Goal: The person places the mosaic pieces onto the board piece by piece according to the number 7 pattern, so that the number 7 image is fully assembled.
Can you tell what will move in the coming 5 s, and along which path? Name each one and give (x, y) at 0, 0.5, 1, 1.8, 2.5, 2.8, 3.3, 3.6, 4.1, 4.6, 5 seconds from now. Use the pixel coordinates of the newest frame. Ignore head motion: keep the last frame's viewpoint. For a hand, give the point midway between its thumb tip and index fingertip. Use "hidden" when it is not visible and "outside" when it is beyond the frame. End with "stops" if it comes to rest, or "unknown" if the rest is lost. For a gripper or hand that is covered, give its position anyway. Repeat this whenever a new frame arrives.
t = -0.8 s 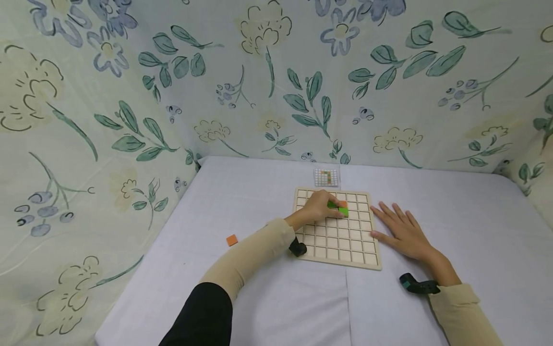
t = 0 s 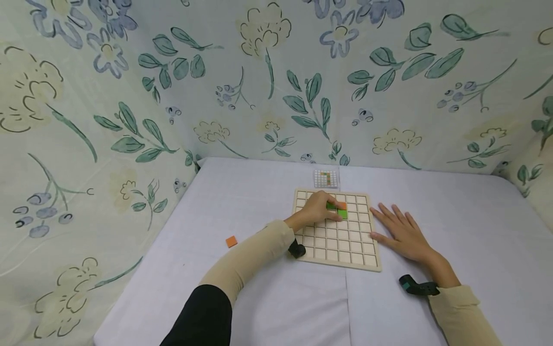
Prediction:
left hand: (348, 215) (348, 214) (342, 204) (284, 203) (245, 221) (235, 231) (234, 240) (234, 243) (234, 244) (233, 243) (230, 238)

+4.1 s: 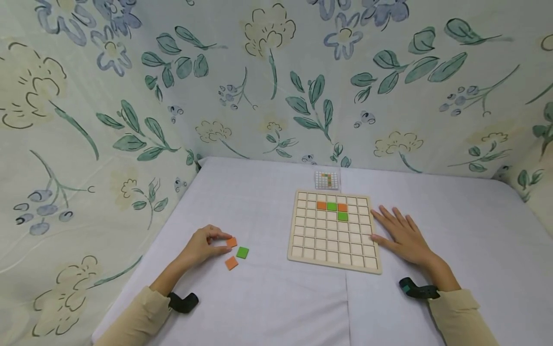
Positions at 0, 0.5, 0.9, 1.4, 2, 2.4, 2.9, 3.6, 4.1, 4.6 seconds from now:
orange square tile: (232, 242) (231, 241) (228, 236) (236, 222) (266, 217) (299, 219) (326, 217) (346, 219) stops
left hand: (234, 245) (234, 243) (231, 238) (239, 225) (270, 219) (303, 220) (329, 219) (350, 221) (356, 222) (354, 224)

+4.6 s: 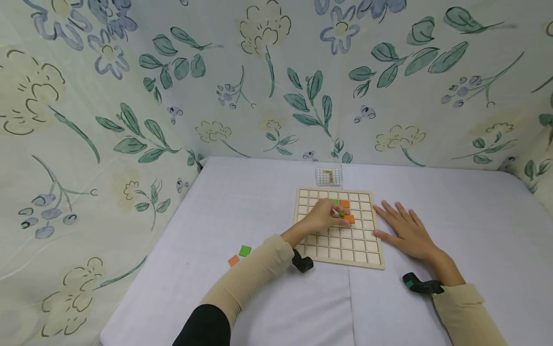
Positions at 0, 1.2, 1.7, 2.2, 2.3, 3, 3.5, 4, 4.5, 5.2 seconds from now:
left hand: (355, 220) (352, 223) (351, 223) (352, 222) (352, 221) (335, 206) (303, 205) (274, 216) (252, 233) (245, 250)

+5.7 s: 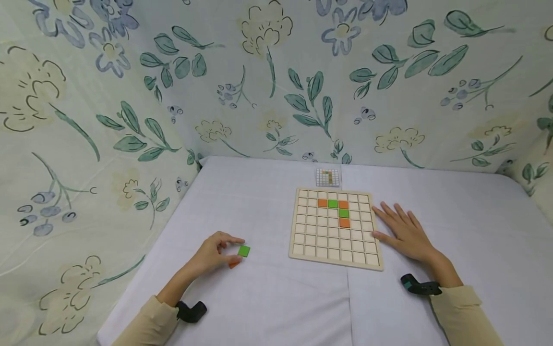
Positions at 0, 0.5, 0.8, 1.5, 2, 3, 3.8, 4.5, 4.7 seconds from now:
green square tile: (244, 251) (244, 252) (244, 252) (245, 250) (249, 244) (292, 230) (327, 226) (343, 230) (345, 231)
left hand: (247, 252) (248, 253) (248, 253) (248, 252) (253, 247) (295, 233) (330, 229) (348, 233) (350, 233)

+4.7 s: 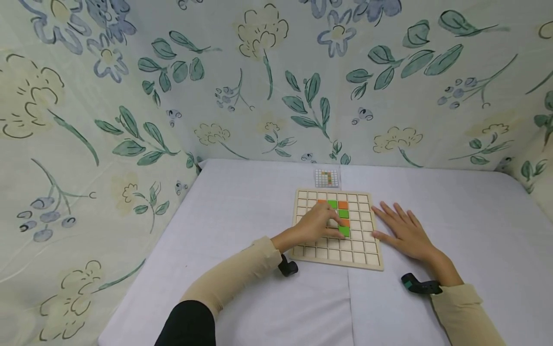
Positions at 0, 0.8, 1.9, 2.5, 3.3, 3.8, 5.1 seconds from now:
left hand: (349, 234) (350, 236) (345, 221) (311, 222) (261, 240) (233, 252) (233, 264)

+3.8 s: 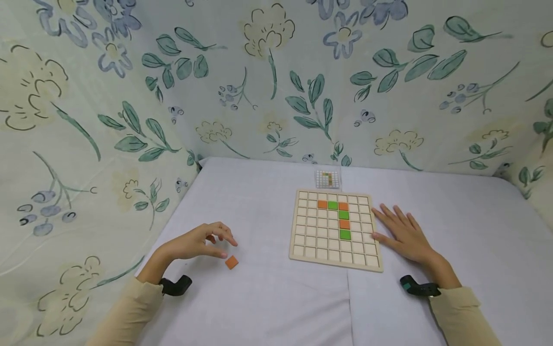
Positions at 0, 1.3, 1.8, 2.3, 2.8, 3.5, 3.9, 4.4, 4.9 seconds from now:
orange square tile: (232, 262) (231, 263) (234, 262) (250, 247) (270, 243) (299, 239) (323, 240) (342, 238) (346, 240)
left hand: (234, 251) (234, 263) (236, 261) (251, 249) (272, 247) (301, 242) (326, 241) (345, 240) (349, 243)

